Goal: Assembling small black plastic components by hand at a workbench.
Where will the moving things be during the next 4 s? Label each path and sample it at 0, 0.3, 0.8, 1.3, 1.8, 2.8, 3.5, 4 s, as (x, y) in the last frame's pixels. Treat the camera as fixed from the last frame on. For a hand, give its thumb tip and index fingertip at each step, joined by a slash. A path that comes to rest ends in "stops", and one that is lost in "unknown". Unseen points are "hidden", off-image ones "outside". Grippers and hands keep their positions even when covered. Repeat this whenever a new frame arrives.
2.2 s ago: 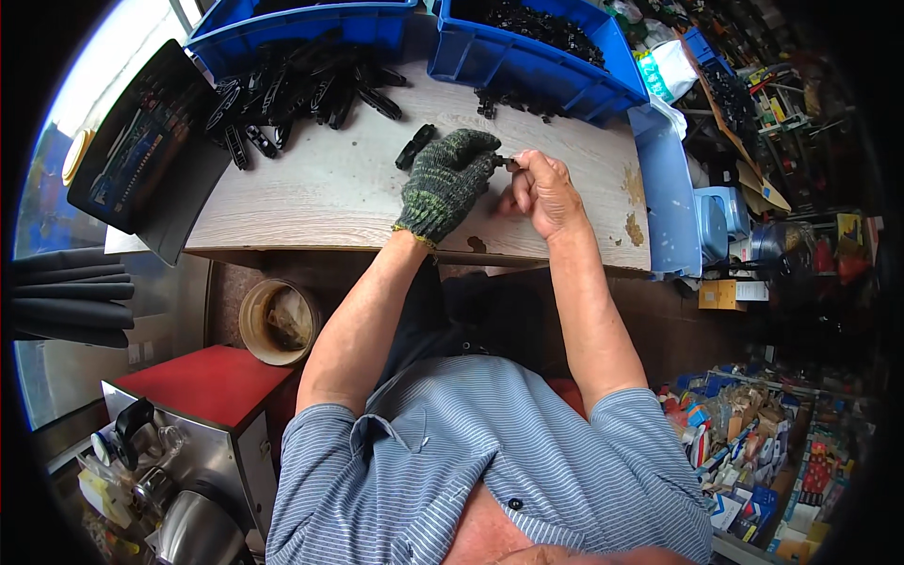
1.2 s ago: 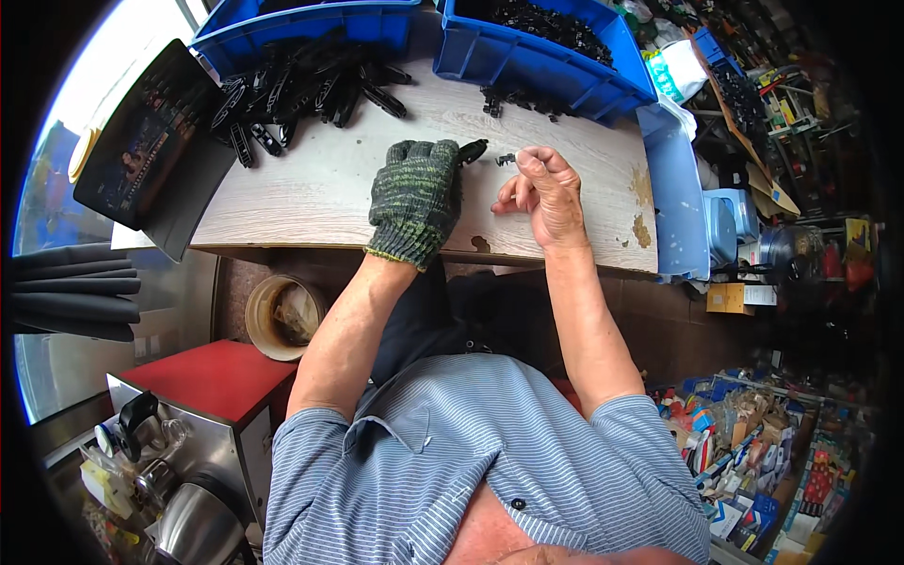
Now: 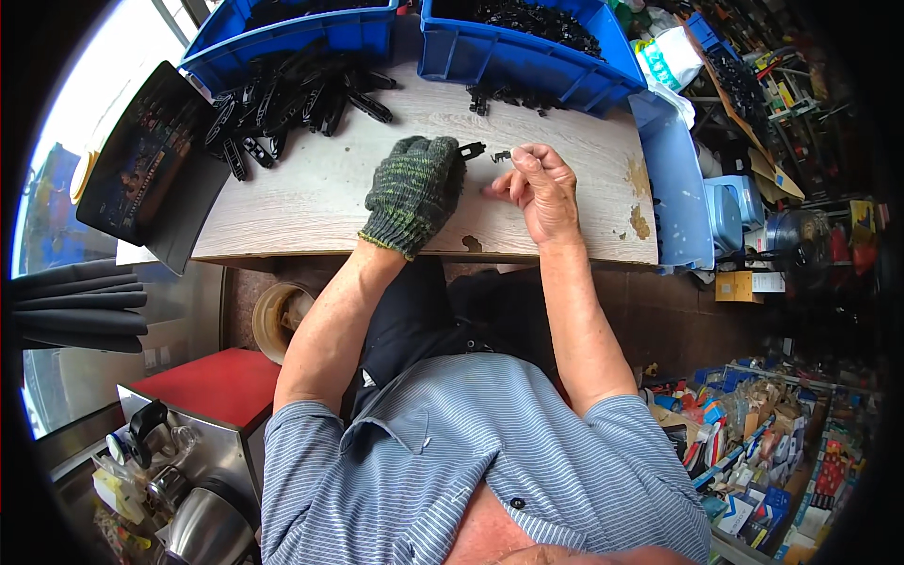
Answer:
black oblong plastic housing: (468, 151) (500, 167) (499, 173) (494, 167) (500, 165) hidden hidden hidden
black oblong plastic housing: (370, 106) (370, 106) (370, 106) (370, 106) (370, 106) (370, 106) (370, 106) (409, 117)
small black insert with spring: hidden hidden hidden hidden hidden (474, 131) (501, 170) (503, 166)
left hand: (455, 167)/(451, 154) (498, 183)/(497, 163) (501, 163)/(498, 163) (493, 161)/(488, 161) (487, 142)/(488, 140) (471, 131)/(467, 122) (461, 164)/(469, 138) (400, 124)/(409, 109)
right hand: (518, 155)/(515, 152) (523, 158)/(522, 155) (515, 162)/(514, 157) (506, 152)/(504, 165) (519, 155)/(525, 177) (559, 154)/(559, 161) (509, 160)/(510, 163) (514, 157)/(516, 161)

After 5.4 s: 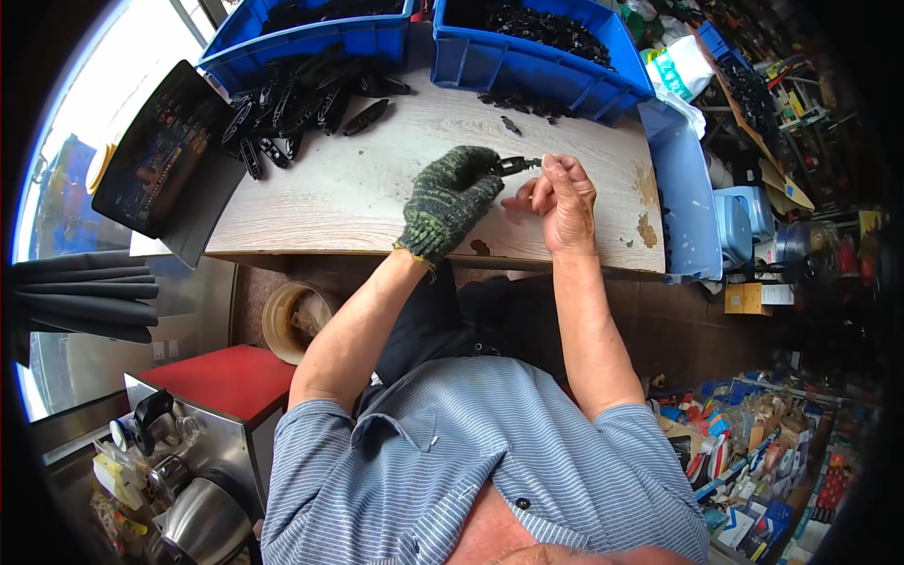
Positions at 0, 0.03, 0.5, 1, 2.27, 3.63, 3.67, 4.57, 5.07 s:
black oblong plastic housing: (510, 165) (518, 170) (526, 179) (522, 175) (526, 171) hidden hidden hidden hidden
small black insert with spring: (510, 124) (510, 124) (510, 124) (510, 124) (510, 124) (541, 175) (539, 175) (545, 170) (544, 164)
black oblong plastic housing: hidden hidden hidden hidden hidden hidden hidden (409, 128) (521, 174)
left hand: (494, 179)/(493, 161) (502, 183)/(502, 165) (528, 184)/(524, 171) (520, 162)/(518, 171) (517, 167)/(515, 169) (507, 162)/(502, 141) (483, 150)/(477, 127) (408, 130)/(396, 136) (504, 187)/(502, 166)
right hand: (547, 161)/(543, 162) (548, 162)/(544, 163) (541, 164)/(540, 163) (532, 163)/(532, 163) (526, 163)/(526, 178) (552, 172)/(549, 175) (551, 172)/(549, 175) (556, 167)/(555, 172) (556, 167)/(552, 170)

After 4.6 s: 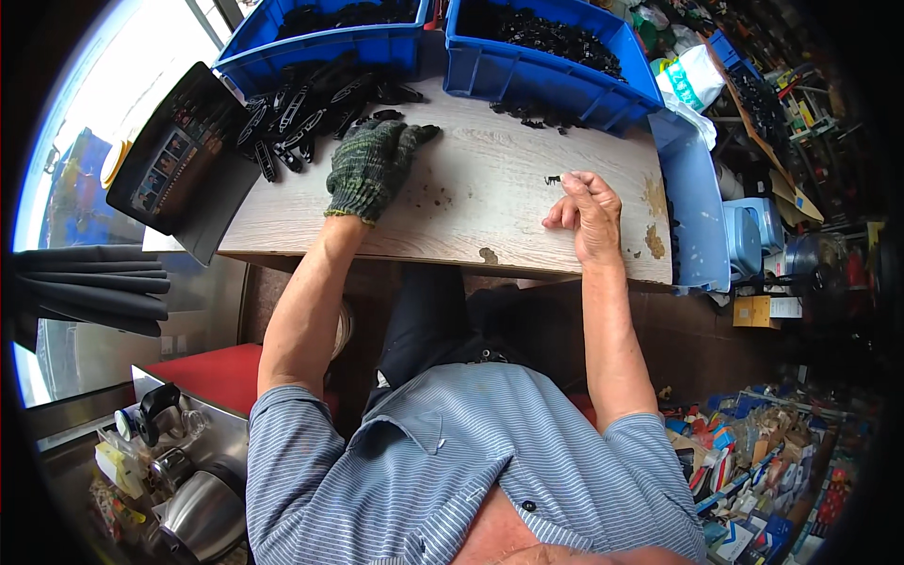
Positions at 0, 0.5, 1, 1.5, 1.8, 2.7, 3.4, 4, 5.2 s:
black oblong plastic housing: (422, 134) (532, 183) (545, 193) (544, 188) (541, 184) (548, 182) (550, 177) (611, 166) hidden
small black insert with spring: hidden hidden hidden hidden hidden hidden (517, 125) hidden (516, 175)
left hand: (421, 137)/(409, 143) (514, 195)/(513, 174) (546, 192)/(542, 185) (543, 177)/(539, 185) (534, 176)/(531, 187) (495, 124)/(490, 121) (499, 132)/(504, 128) unknown
right hand: (566, 177)/(565, 182) (566, 177)/(562, 180) (558, 184)/(557, 182) (557, 182)/(557, 183) (550, 176)/(553, 195) (569, 180)/(574, 204) (573, 178)/(575, 202) (630, 169)/(616, 191) (528, 170)/(530, 176)

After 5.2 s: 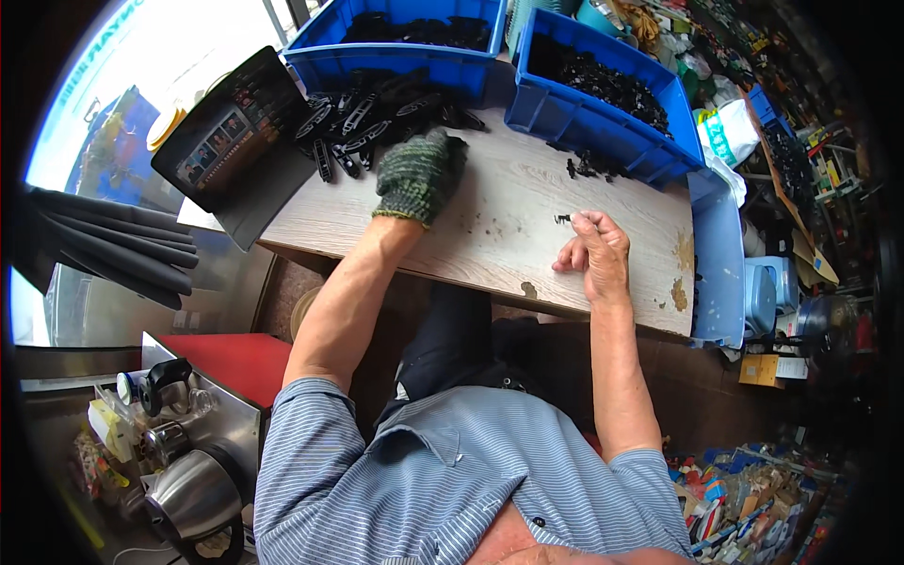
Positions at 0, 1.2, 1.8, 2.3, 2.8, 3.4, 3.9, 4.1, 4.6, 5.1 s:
black oblong plastic housing: (438, 138) (567, 236) (570, 232) (566, 230) (565, 225) (666, 231) hidden hidden hidden hidden
small black insert with spring: (564, 219) (577, 235) hidden hidden hidden hidden hidden hidden hidden hidden
small black insert with spring: hidden hidden hidden hidden hidden hidden hidden (569, 171) (589, 216) (581, 211)
left hand: (459, 152)/(441, 144) (569, 246)/(567, 227) (570, 224)/(563, 224) (568, 221)/(564, 225) (558, 221)/(554, 220) (558, 153)/(552, 146) (558, 162)/(564, 159) (553, 172)/(560, 167) (587, 221)/(588, 222) (579, 217)/(575, 213)
right hand: (576, 216)/(576, 221) (582, 231)/(581, 227) (580, 225)/(576, 225) (577, 223)/(575, 223) (565, 222)/(568, 242) (682, 236)/(668, 258) (666, 236)/(660, 250) (652, 232)/(649, 245) (591, 217)/(589, 216) (598, 218)/(593, 216)

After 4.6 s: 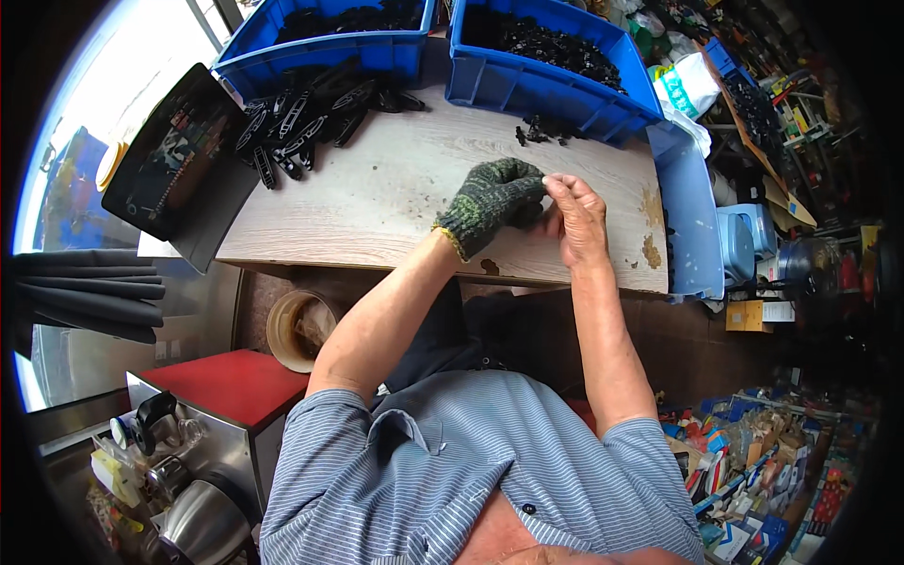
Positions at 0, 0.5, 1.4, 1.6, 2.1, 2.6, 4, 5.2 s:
black oblong plastic housing: hidden hidden hidden hidden hidden (437, 129) (552, 196) (546, 194)
left hand: (541, 185)/(543, 186) (532, 182)/(528, 178) (398, 107)/(397, 94) (396, 113)/(393, 108) (395, 113)/(401, 92) (423, 131)/(434, 126) (556, 208)/(552, 192) (540, 184)/(536, 189)
right hand: (546, 181)/(544, 180) (553, 181)/(548, 179) (552, 189)/(552, 191) (555, 188)/(554, 192) (555, 189)/(554, 192) (557, 189)/(557, 192) (568, 190)/(568, 187) (547, 185)/(554, 210)

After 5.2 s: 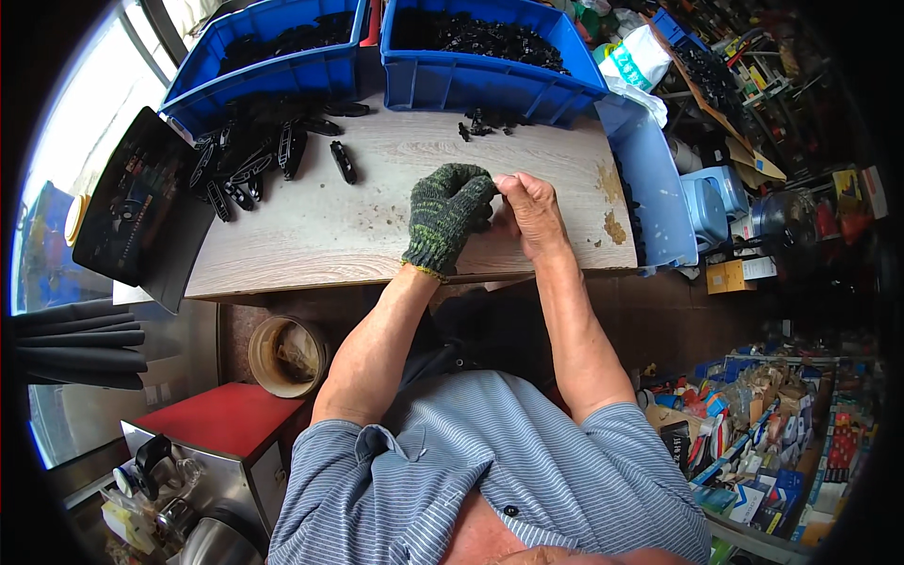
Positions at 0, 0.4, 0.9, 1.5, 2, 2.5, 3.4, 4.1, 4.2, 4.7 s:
black oblong plastic housing: (496, 186) (495, 190) (614, 183) hidden hidden hidden hidden hidden hidden hidden
black oblong plastic housing: (343, 161) (343, 161) (343, 161) (343, 161) (343, 161) (343, 161) (396, 170) (486, 187) stops
small black insert with spring: hidden hidden hidden (474, 129) (509, 169) (508, 166) (512, 184) (502, 180) hidden hidden
left hand: (488, 177)/(485, 183) (482, 168)/(483, 163) (455, 137)/(462, 130) (460, 147)/(465, 140) (500, 172)/(502, 170) (498, 173)/(502, 174) (380, 172)/(386, 163) (474, 197)/(471, 183) (490, 201)/(485, 184) (486, 183)/(482, 189)
right hand: (495, 177)/(506, 201) (514, 178)/(522, 200) (634, 177)/(618, 198) (529, 168)/(533, 176) (514, 169)/(512, 169) (519, 171)/(516, 170) (522, 177)/(524, 182) (508, 178)/(508, 178) (502, 180)/(503, 177) (496, 180)/(497, 179)

